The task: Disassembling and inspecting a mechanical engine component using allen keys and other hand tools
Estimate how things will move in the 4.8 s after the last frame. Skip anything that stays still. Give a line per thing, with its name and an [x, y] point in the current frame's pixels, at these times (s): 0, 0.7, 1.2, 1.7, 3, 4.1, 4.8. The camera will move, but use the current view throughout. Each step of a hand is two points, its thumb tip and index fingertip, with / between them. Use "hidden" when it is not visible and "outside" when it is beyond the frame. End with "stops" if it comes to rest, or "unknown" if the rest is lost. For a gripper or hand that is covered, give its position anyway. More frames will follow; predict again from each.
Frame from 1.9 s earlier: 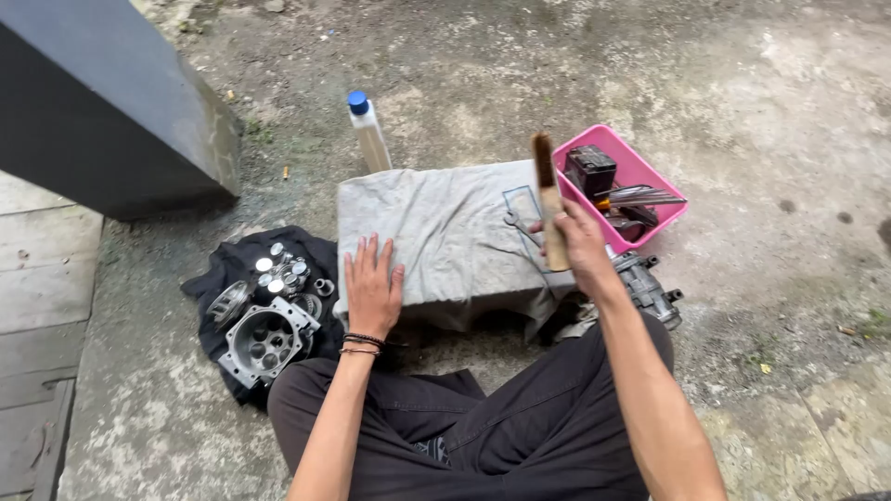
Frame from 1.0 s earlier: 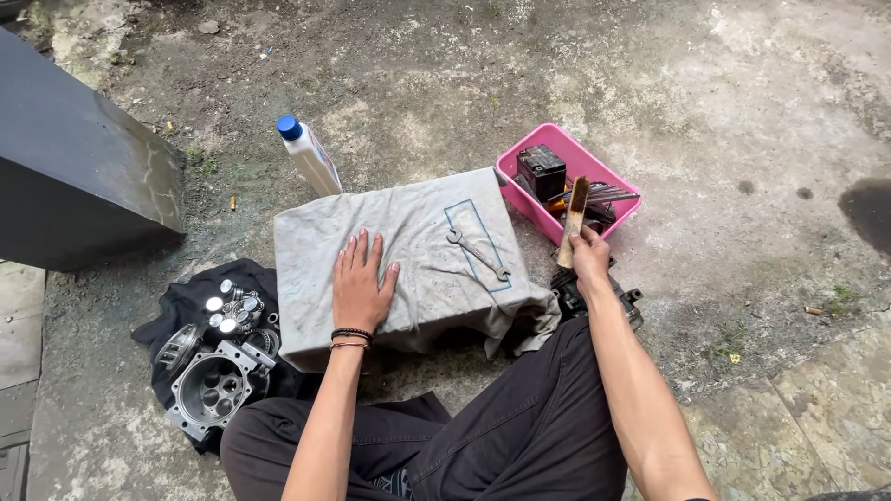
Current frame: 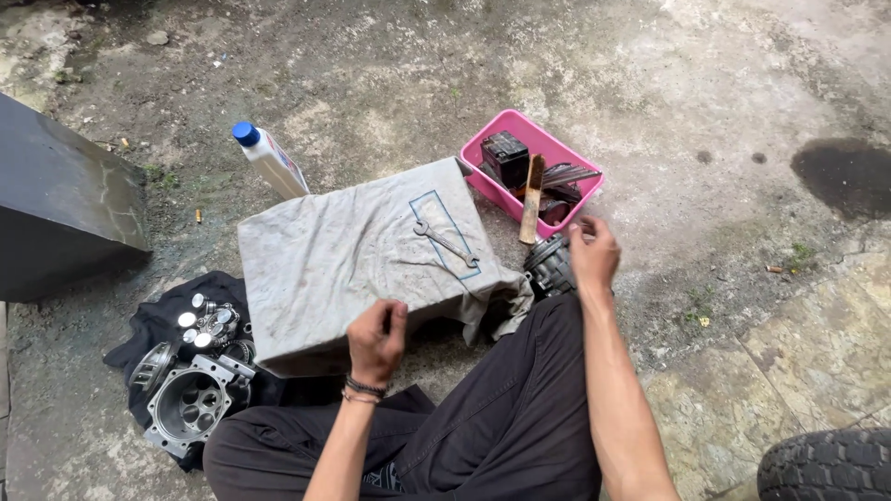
assembled metal compressor: [557, 264] [561, 269] [566, 271] [572, 269] [612, 251] [232, 240] [276, 245]
left hand: [406, 304]/[406, 314] [471, 349]/[471, 338] [538, 339]/[541, 329] [562, 282]/[540, 280] [598, 270]/[570, 236] [283, 275]/[220, 240] [307, 284]/[249, 244]
right hand: [571, 229]/[579, 220] [542, 291]/[583, 252] [552, 290]/[577, 269] [557, 285]/[578, 268] [586, 287]/[609, 262] [291, 290]/[304, 230] [322, 292]/[334, 229]

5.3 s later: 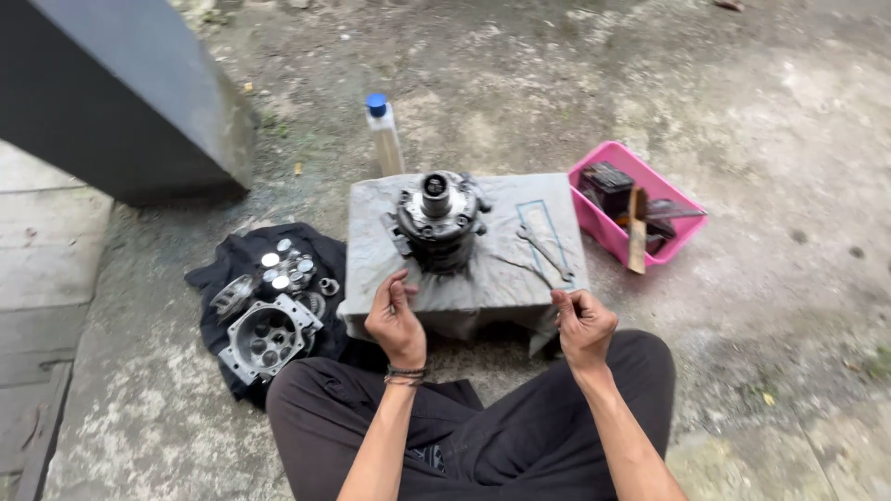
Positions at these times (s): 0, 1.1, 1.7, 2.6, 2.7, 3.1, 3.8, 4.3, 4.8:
wooden-handled wire brush: [638, 230] [679, 218] [664, 235] [648, 248] [651, 246] [639, 244] stops
pink plastic tub: [635, 203] [635, 203] [635, 203] [626, 211] [632, 210] [633, 217] [633, 217] [623, 206] [613, 213]
left hand: [396, 279]/[408, 271] [553, 250]/[548, 244] [557, 247]/[552, 246] [554, 246]/[547, 248] [555, 245]/[548, 249] [523, 368]/[527, 357] [621, 360]/[633, 343] [640, 318]/[623, 272] [619, 308]/[611, 259]
right hand: [552, 287]/[554, 309] [654, 259]/[651, 260] [652, 265]/[654, 272] [587, 292]/[589, 265] [593, 290]/[594, 263] [556, 351]/[566, 348] [633, 307]/[629, 283] [659, 270]/[647, 246] [643, 248]/[640, 243]

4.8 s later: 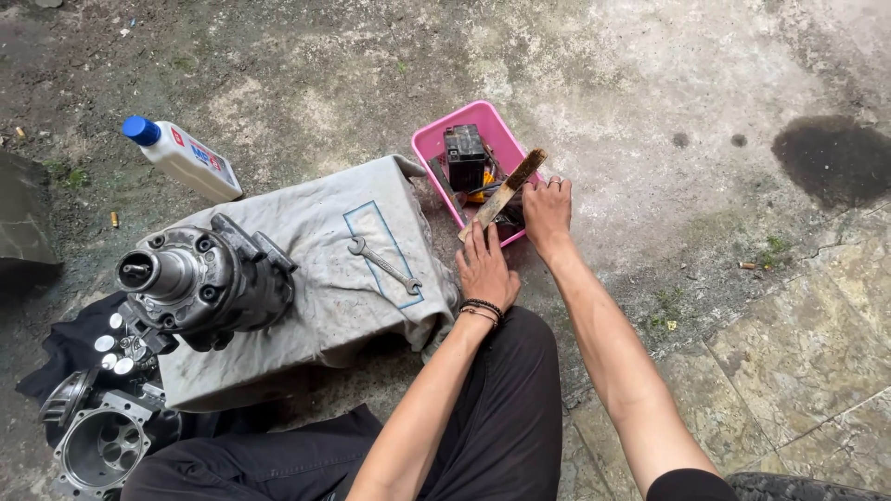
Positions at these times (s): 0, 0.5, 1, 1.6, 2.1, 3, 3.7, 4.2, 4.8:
wooden-handled wire brush: [501, 196] [500, 186] [495, 174] [495, 164] [500, 173] [480, 176] stops
allen key set in yellow holder: [496, 191] [504, 201] [512, 212] [536, 180] [503, 173] [519, 221] [419, 277] [278, 421] [181, 415]
left hand: [509, 276]/[490, 225] [501, 264]/[489, 219] [497, 249]/[489, 207] [509, 241]/[496, 201] [518, 235]/[511, 208] [518, 221]/[522, 212] [447, 269]/[448, 249] [436, 308]/[435, 285] [375, 318]/[380, 296]
right hand: [534, 199]/[531, 194] [528, 211]/[533, 205] [537, 220]/[542, 220] [596, 178]/[595, 192] [581, 185]/[577, 199] [548, 263]/[541, 266] [496, 278]/[480, 296] [465, 269]/[485, 224] [411, 229]/[422, 209]

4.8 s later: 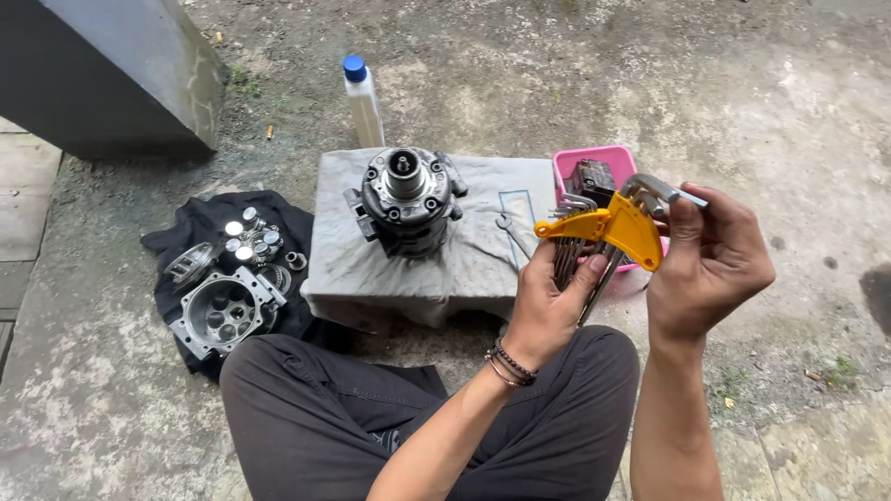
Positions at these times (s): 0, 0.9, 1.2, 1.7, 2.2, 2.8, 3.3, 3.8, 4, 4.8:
allen key set in yellow holder: [599, 242] [536, 259] [557, 249] [555, 266] [514, 272] [491, 276] [491, 274] [489, 273] stops
long silver allen key: hidden [627, 205] [633, 200] [633, 213] [651, 178] [461, 166] [513, 171] [519, 200] stops
left hand: [599, 263]/[593, 250] [538, 289]/[533, 267] [528, 287]/[522, 253] [526, 301]/[528, 271] [498, 297]/[490, 276] [479, 291]/[478, 280] [476, 295]/[478, 268] [474, 292]/[476, 262] [475, 291]/[477, 261] [475, 287]/[477, 280]
right hand: [681, 199]/[693, 188] [625, 210]/[646, 196] [649, 207]/[656, 187] [681, 198]/[679, 187] [779, 82]/[766, 58] [456, 162]/[452, 151] [448, 171]/[455, 161] [450, 176]/[456, 169] [450, 179]/[456, 171] [621, 220]/[602, 214]

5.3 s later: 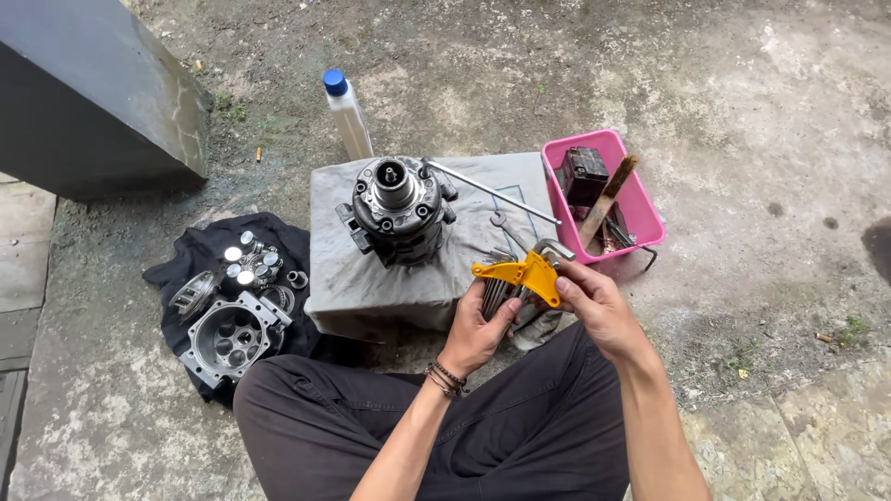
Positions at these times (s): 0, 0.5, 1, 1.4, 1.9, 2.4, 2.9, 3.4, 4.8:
allen key set in yellow holder: [521, 278] [541, 281] [556, 290] [565, 295] [577, 303] [591, 318] [585, 304] [579, 297] [593, 275]
left hand: [517, 300]/[514, 290] [530, 306]/[527, 287] [539, 321]/[533, 280] [554, 328]/[551, 300] [492, 297]/[565, 284] [592, 345]/[576, 324] [578, 327]/[580, 318] [572, 317]/[578, 308] [588, 286]/[603, 276]
right hand: [566, 283]/[555, 258] [576, 281]/[562, 255] [576, 291]/[573, 264] [585, 291]/[581, 266] [605, 287]/[600, 264] [576, 338]/[588, 275] [617, 303]/[582, 257] [580, 302]/[574, 260] [584, 322]/[569, 340]

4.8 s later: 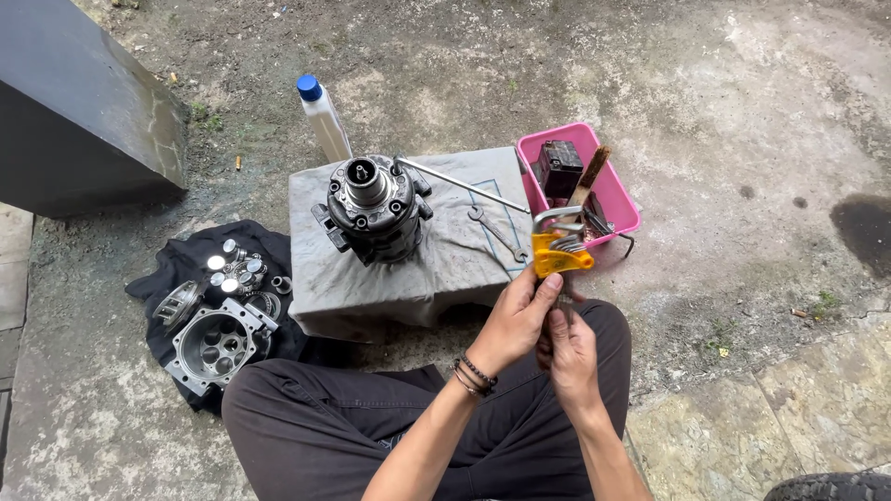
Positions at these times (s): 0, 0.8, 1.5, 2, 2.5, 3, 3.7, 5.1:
allen key set in yellow holder: [558, 269] [597, 210] [570, 223] [490, 251] stops
long silver allen key: [464, 185] [464, 185] [464, 185] [464, 185] [448, 173] [463, 137] [445, 145] [457, 154]
left hand: [558, 280]/[574, 270] [417, 299]/[422, 280] [395, 289]/[392, 303] [398, 215]/[310, 152] [416, 211]/[367, 154] [417, 210]/[372, 153] [411, 216]/[379, 154] [409, 218]/[379, 154]
right hand: [559, 315]/[547, 334] [596, 225]/[581, 239] [566, 239]/[567, 244] [570, 179]/[576, 169] [451, 177]/[458, 181] [476, 148]/[494, 166] [448, 135]/[486, 134] [453, 155]/[488, 157]

